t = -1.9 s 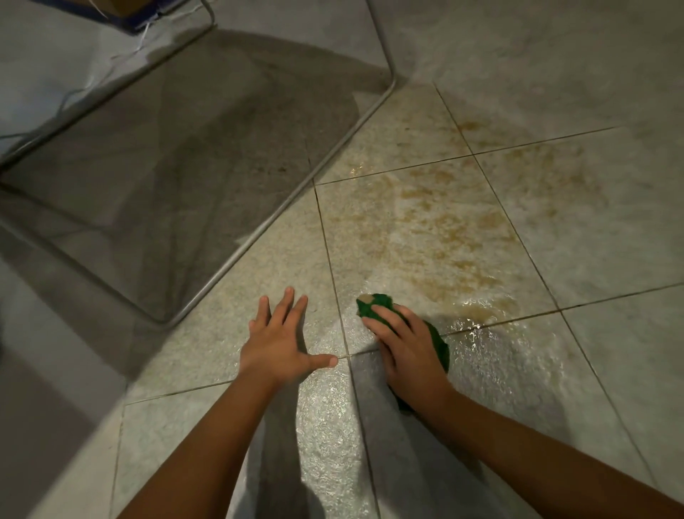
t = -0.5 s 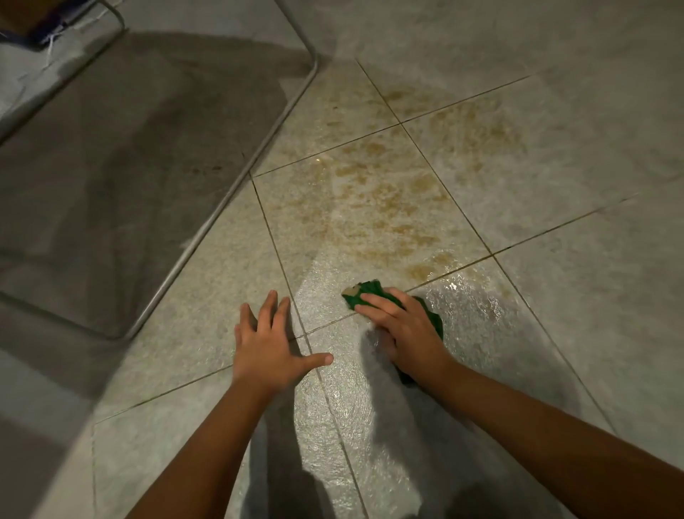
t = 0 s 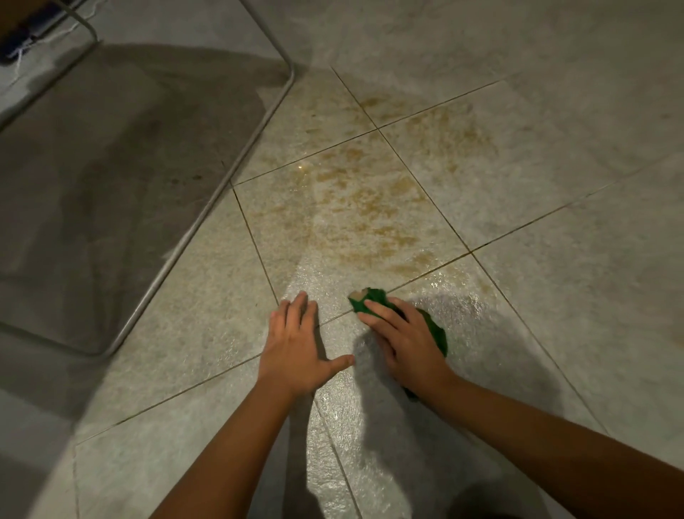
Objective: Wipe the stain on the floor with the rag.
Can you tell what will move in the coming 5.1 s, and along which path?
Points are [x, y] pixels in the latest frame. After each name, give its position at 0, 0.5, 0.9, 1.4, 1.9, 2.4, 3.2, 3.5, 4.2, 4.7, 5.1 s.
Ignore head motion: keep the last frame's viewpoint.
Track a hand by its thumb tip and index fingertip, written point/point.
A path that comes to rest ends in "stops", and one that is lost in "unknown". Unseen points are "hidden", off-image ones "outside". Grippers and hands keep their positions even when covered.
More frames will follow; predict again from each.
green rag: [402, 323] [443, 329] [453, 331] [441, 319] [499, 318] [488, 316] [467, 298] [425, 298] [403, 293] [370, 277] [385, 280]
left hand: [357, 351]/[311, 290] [375, 352]/[329, 285] [375, 354]/[328, 285] [377, 349]/[336, 288] [372, 332]/[320, 275] [373, 331]/[319, 275] [367, 331]/[321, 277] [343, 317]/[305, 274] [301, 323]/[270, 270] [283, 315]/[244, 262] [268, 310]/[228, 257]
right hand: [377, 331]/[362, 309] [417, 327]/[411, 299] [439, 330]/[424, 306] [415, 315]/[407, 295] [478, 297]/[480, 285] [469, 299]/[461, 282] [440, 284]/[437, 268] [399, 296]/[386, 282] [386, 303]/[367, 280] [348, 293]/[345, 273] [365, 276]/[363, 255]

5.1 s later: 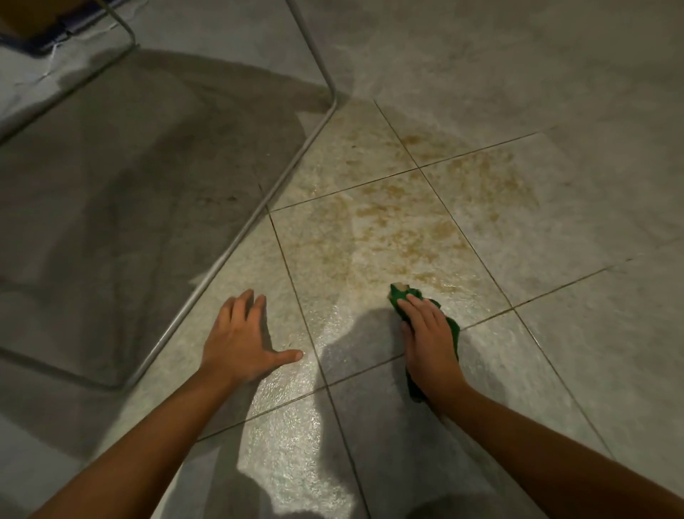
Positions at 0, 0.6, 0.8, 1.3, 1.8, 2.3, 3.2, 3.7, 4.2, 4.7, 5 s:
green rag: [425, 330] [392, 324] [375, 311] [328, 313] [353, 315] [336, 296] [298, 291] [330, 285] [329, 288] [342, 308] [377, 305]
left hand: [303, 352]/[262, 288] [303, 353]/[261, 288] [303, 352]/[259, 289] [290, 367]/[245, 301] [291, 371]/[245, 298] [282, 356]/[240, 294] [284, 358]/[238, 289] [283, 360]/[239, 290] [285, 360]/[240, 290] [298, 340]/[259, 279] [327, 353]/[296, 279]
right hand: [404, 323]/[402, 300] [375, 323]/[365, 302] [347, 313]/[347, 288] [314, 329]/[290, 308] [335, 319]/[322, 297] [329, 300]/[305, 271] [285, 308]/[266, 280] [314, 282]/[305, 261] [320, 290]/[301, 267] [325, 316]/[311, 286] [360, 300]/[355, 280]

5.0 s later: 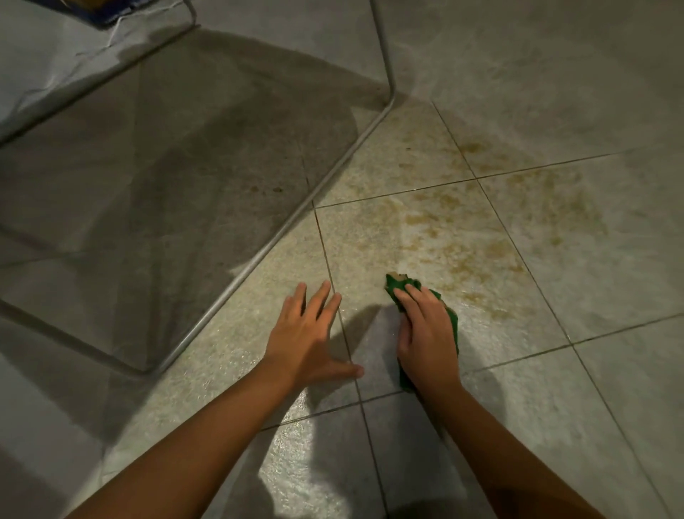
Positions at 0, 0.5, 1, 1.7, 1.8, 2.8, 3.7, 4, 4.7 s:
green rag: [422, 321] [415, 344] [418, 353] [461, 364] [490, 388] [554, 374] [535, 377] [541, 356] [495, 331]
left hand: [365, 365]/[337, 282] [375, 359]/[337, 283] [455, 349]/[412, 285] [461, 392]/[481, 358] [495, 406]/[511, 381] [581, 380]/[564, 358] [570, 381]/[555, 359] [572, 353]/[562, 334] [517, 325]/[511, 298]
right hand: [405, 313]/[400, 290] [383, 326]/[384, 313] [551, 287]/[540, 284] [594, 391]/[589, 369] [610, 406]/[611, 373] [662, 406]/[646, 374] [600, 374]/[598, 337] [606, 368]/[598, 335] [570, 350]/[566, 324]

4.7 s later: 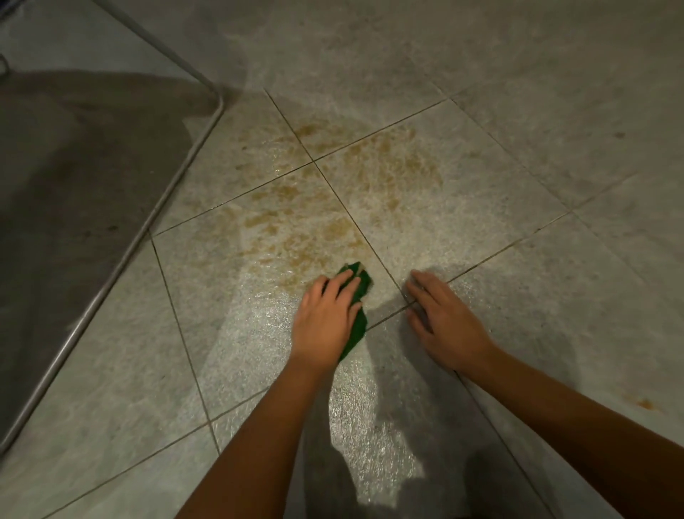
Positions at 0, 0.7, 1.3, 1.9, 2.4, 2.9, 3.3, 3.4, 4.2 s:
green rag: [342, 311] [307, 312] [290, 305] [284, 322] [245, 325] [189, 306] [207, 297] [195, 284] [203, 283]
left hand: [358, 300]/[354, 274] [322, 303]/[322, 285] [304, 289]/[309, 261] [293, 311]/[305, 294] [264, 329]/[261, 303] [199, 292]/[195, 271] [215, 287]/[219, 274] [202, 267]/[197, 247] [212, 268]/[205, 245]
right hand: [406, 310]/[410, 285] [386, 308]/[384, 284] [366, 326]/[378, 278] [318, 311]/[335, 266] [301, 329]/[322, 276] [295, 326]/[318, 291] stops

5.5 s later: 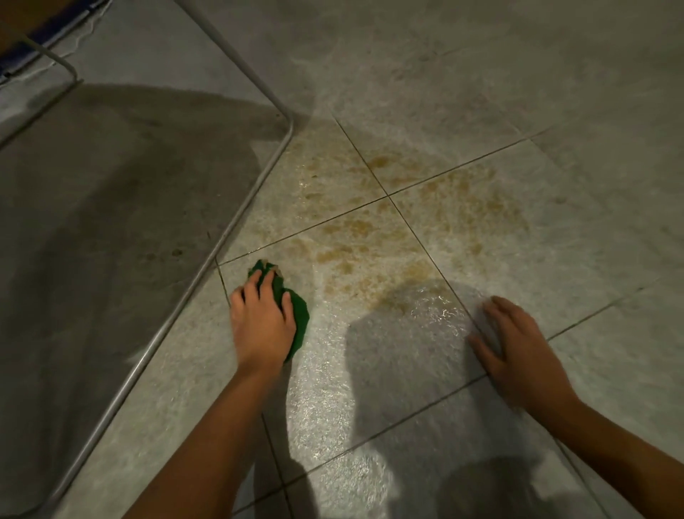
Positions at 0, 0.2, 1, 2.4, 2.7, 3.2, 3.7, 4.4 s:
green rag: [277, 309] [290, 313] [310, 318] [380, 346] [357, 321] [408, 324] [392, 345] [413, 346]
left hand: [284, 291]/[267, 269] [299, 294]/[284, 273] [322, 309]/[317, 292] [403, 344]/[402, 338] [370, 309]/[372, 285] [421, 327]/[429, 310] [416, 352]/[424, 333] [418, 371]/[442, 336]
right hand: [472, 340]/[486, 306] [480, 338]/[494, 307] [479, 339]/[494, 309] [476, 334]/[492, 308] [477, 334]/[493, 307] [476, 334]/[493, 307] [477, 334]/[492, 308] [533, 325]/[537, 299]

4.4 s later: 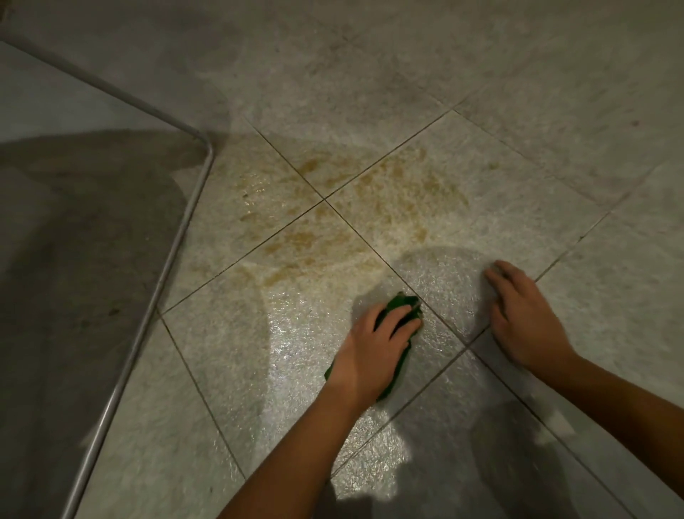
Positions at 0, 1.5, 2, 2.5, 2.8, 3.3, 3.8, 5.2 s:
green rag: [382, 347] [428, 309] [436, 301] [454, 308] [389, 296] [391, 292] [380, 301] [275, 304]
left hand: [391, 370]/[406, 330] [449, 310]/[450, 296] [402, 276]/[391, 253] [276, 339]/[220, 304] [280, 357]/[213, 308] [278, 358]/[212, 309] [278, 358]/[213, 308] [227, 372]/[171, 326]
right hand: [490, 298]/[489, 271] [503, 297]/[497, 265] [461, 256]/[465, 238] [436, 299]/[441, 269] [355, 286]/[358, 266] [369, 283]/[362, 260] [360, 301]/[343, 278] [256, 324]/[224, 316]

